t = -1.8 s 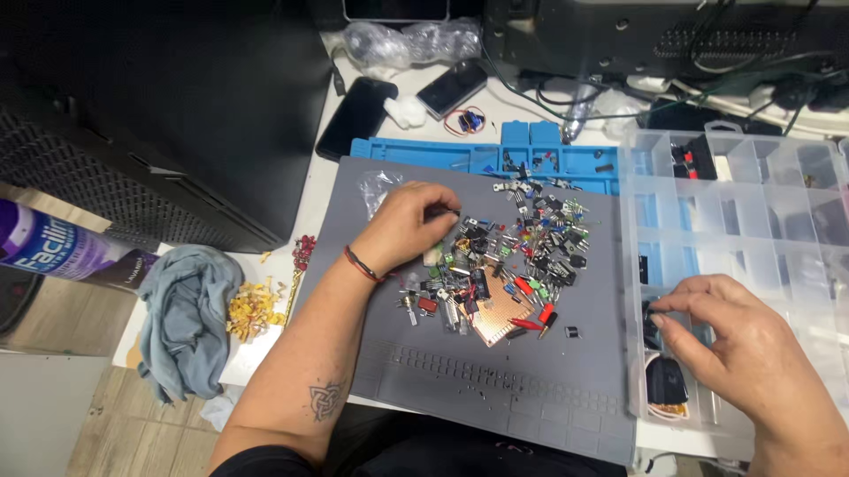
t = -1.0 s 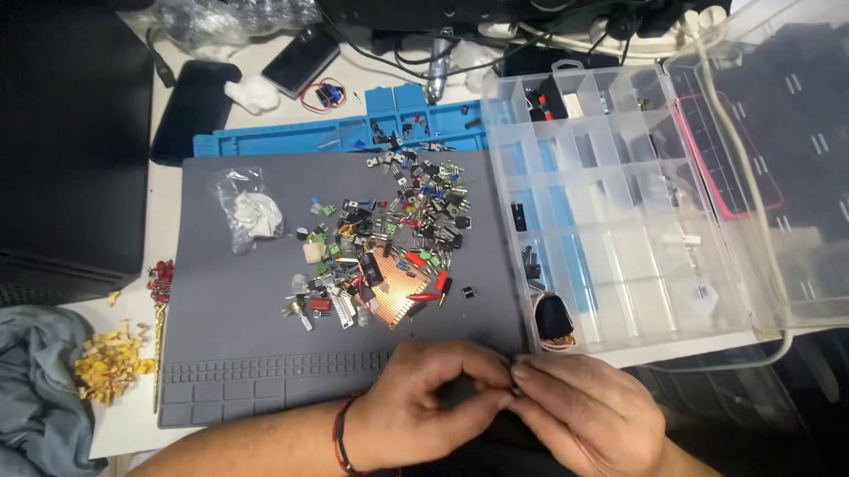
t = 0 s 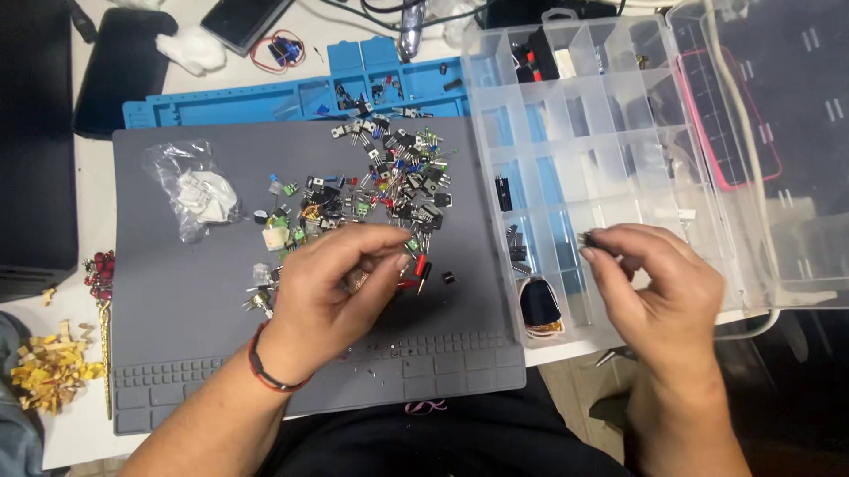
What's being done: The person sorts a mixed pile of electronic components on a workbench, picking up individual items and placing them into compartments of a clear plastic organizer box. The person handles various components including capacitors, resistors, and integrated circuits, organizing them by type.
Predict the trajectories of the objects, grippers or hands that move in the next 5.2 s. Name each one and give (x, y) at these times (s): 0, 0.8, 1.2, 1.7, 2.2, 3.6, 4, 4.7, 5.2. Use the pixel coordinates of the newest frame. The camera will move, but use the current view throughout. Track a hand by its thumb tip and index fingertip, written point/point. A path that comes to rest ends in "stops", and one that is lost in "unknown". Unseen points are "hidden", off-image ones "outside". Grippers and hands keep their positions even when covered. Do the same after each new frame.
small black transistor with metal tab: (590, 240) (569, 236) (569, 235) (562, 241) stops
small black component with short leads: (448, 278) (448, 278) (448, 280) (448, 287) (463, 323) (740, 171) (705, 131) (649, 35) (643, 36)
left hand: (401, 258)/(404, 240) (445, 292)/(434, 280) (449, 285)/(449, 275) (457, 293)/(454, 284) (462, 332)/(460, 317) (464, 339)/(467, 336) (467, 342)/(468, 341) (463, 338)/(459, 336) (463, 339)/(459, 335)
right hand: (587, 247)/(596, 238) (567, 243)/(570, 232) (567, 243)/(569, 232) (574, 250)/(577, 231) (472, 345)/(463, 332) (736, 180)/(745, 155) (705, 145)/(705, 119) (644, 49)/(647, 36) (646, 42)/(649, 32)

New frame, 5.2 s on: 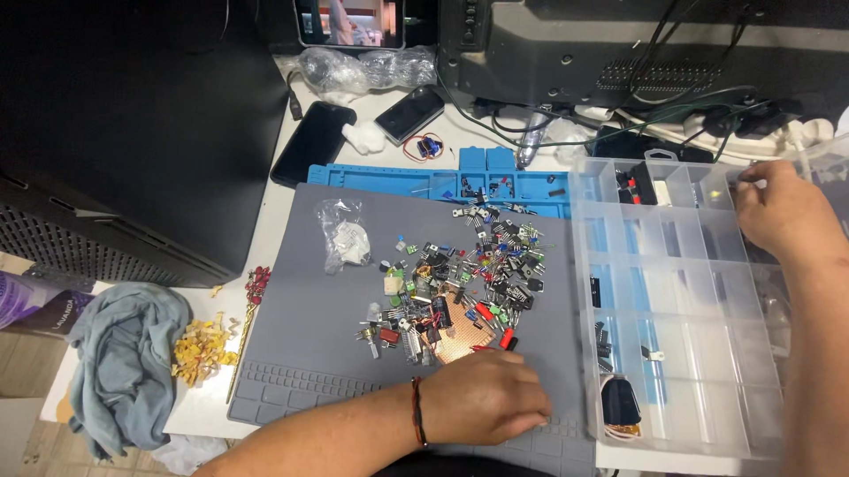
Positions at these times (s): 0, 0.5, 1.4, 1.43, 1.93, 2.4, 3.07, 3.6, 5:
small black component with short leads: (743, 182) (728, 181) hidden hidden hidden hidden hidden (666, 177) (626, 188)
right hand: (746, 187)/(749, 180) (738, 172)/(732, 177) (764, 177)/(765, 168) (767, 174)/(770, 164) (755, 168)/(748, 163) (755, 173)/(756, 166) (735, 164)/(737, 145) (666, 188)/(669, 177) (636, 201)/(631, 188)

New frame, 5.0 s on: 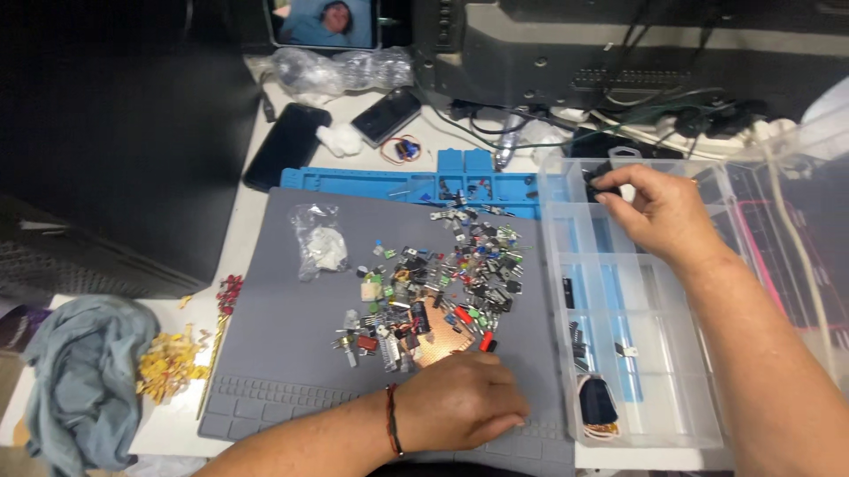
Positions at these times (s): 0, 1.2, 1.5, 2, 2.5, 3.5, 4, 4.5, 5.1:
black power transistor: (512, 286) (512, 286) (512, 286) (512, 286) (512, 286) (512, 286) (512, 286) (578, 331) (612, 296)
left hand: (521, 419)/(517, 416) (521, 422)/(519, 419) (520, 416)/(515, 411) (520, 418)/(517, 414) (520, 418)/(513, 412) (490, 306)/(499, 298) (495, 289)/(509, 274) (578, 335)/(596, 332) (616, 300)/(626, 298)

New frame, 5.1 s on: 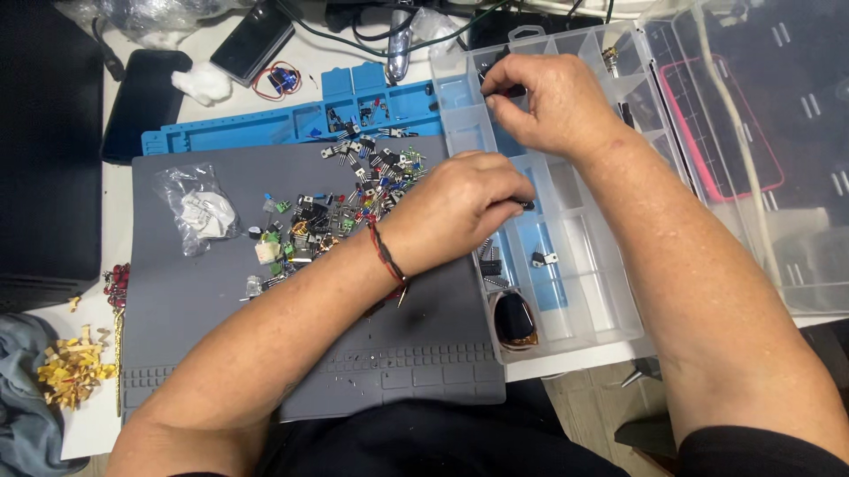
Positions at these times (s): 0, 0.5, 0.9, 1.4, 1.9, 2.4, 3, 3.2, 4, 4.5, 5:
black power transistor: (525, 204) (516, 207) (501, 189) (483, 168) (466, 146) hidden hidden hidden hidden hidden hidden
black rectangular integrated circuit: (474, 210) (474, 210) (474, 210) (474, 210) (474, 210) (474, 210) hidden hidden hidden (504, 184) (503, 210)
left hand: (520, 208)/(528, 204) (515, 209)/(530, 200) (554, 279)/(573, 288) (537, 224)/(560, 220) (459, 149)/(466, 133) (471, 181)/(486, 188) (501, 200)/(515, 194) (491, 215)/(499, 206) (474, 182)/(490, 186) (505, 179)/(515, 175) (511, 165)/(544, 136)

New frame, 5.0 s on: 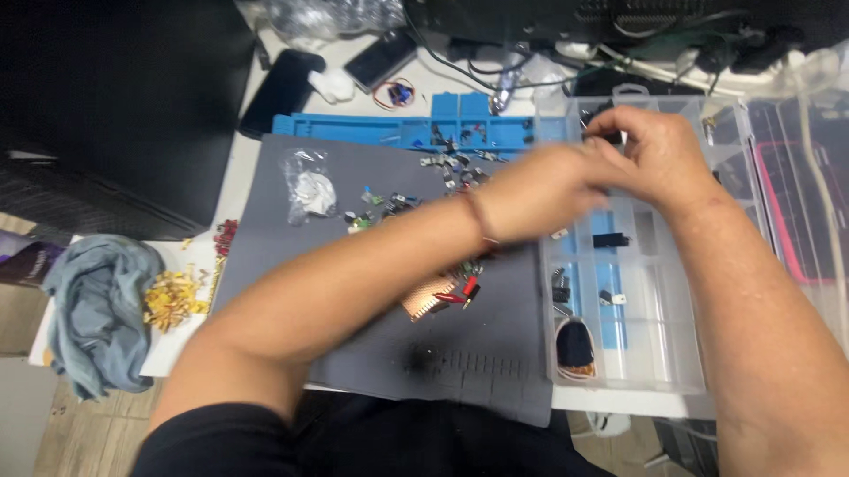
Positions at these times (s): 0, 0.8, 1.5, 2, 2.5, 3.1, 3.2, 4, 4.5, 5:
black power transistor: hidden hidden hidden hidden (509, 226) (571, 224) (570, 226) (563, 230) (563, 230) hidden
black power transistor: hidden hidden hidden hidden hidden hidden hidden (492, 255) (505, 235) (561, 238)
left hand: (604, 205)/(644, 184) (608, 240)/(608, 246) (597, 216)/(603, 217) (505, 238)/(501, 232) (499, 230)/(505, 225) (554, 220)/(579, 215) (554, 219)/(579, 216) (486, 268)/(497, 256) (505, 249)/(514, 236) (551, 209)/(590, 194)

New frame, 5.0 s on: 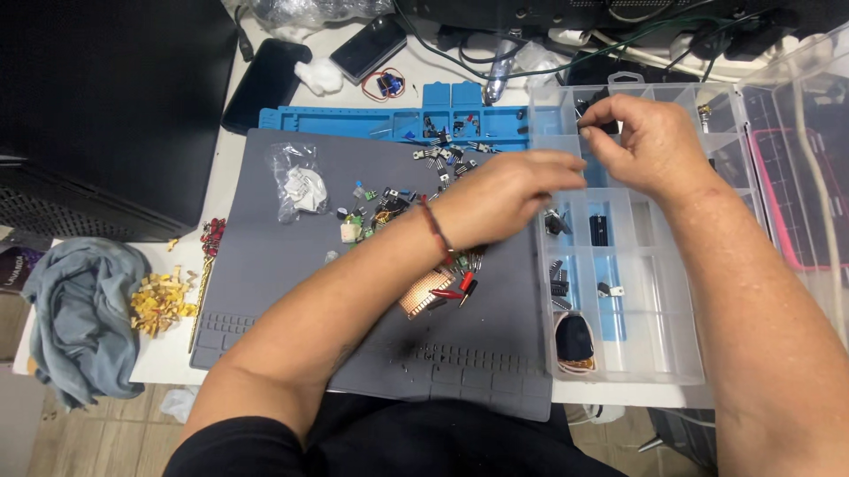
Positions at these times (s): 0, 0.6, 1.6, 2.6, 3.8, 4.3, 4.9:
black power transistor: hidden (496, 224) (551, 212) stops
left hand: (546, 200)/(585, 184) (483, 234)/(480, 231) (534, 212)/(529, 214) (553, 212)/(555, 206) (535, 259)/(526, 248) (524, 256)/(520, 258) (494, 235)/(514, 243)

